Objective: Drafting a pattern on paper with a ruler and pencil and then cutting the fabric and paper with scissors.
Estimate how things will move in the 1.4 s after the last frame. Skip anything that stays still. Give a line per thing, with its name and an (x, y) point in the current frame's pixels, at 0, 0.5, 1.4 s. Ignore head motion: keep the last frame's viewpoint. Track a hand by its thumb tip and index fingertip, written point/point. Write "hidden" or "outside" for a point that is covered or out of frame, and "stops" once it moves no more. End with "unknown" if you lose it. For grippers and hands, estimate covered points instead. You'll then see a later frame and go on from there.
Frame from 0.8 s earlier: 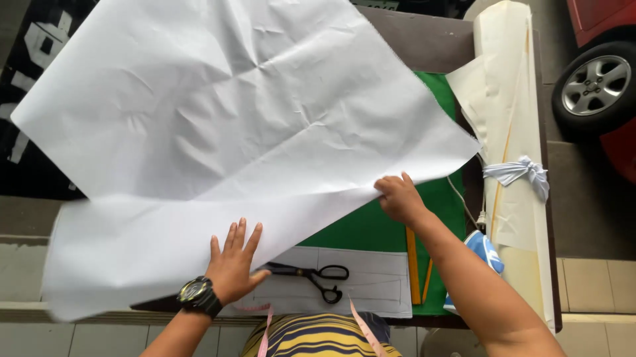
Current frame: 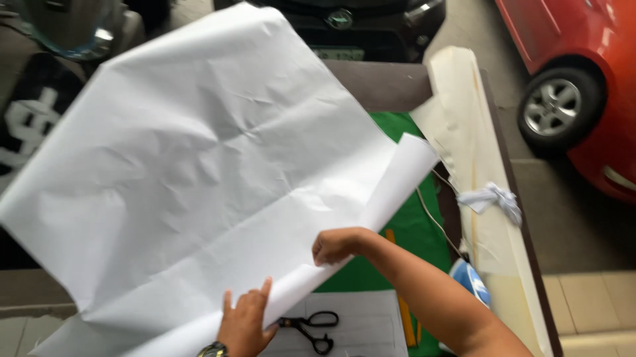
large white paper sheet: (224, 183) (222, 201) (233, 209)
left hand: (281, 332)/(268, 281) (251, 325)/(253, 324) (275, 339)/(271, 303)
right hand: (320, 261)/(320, 265) (327, 279)/(293, 249) (309, 317)/(315, 295)

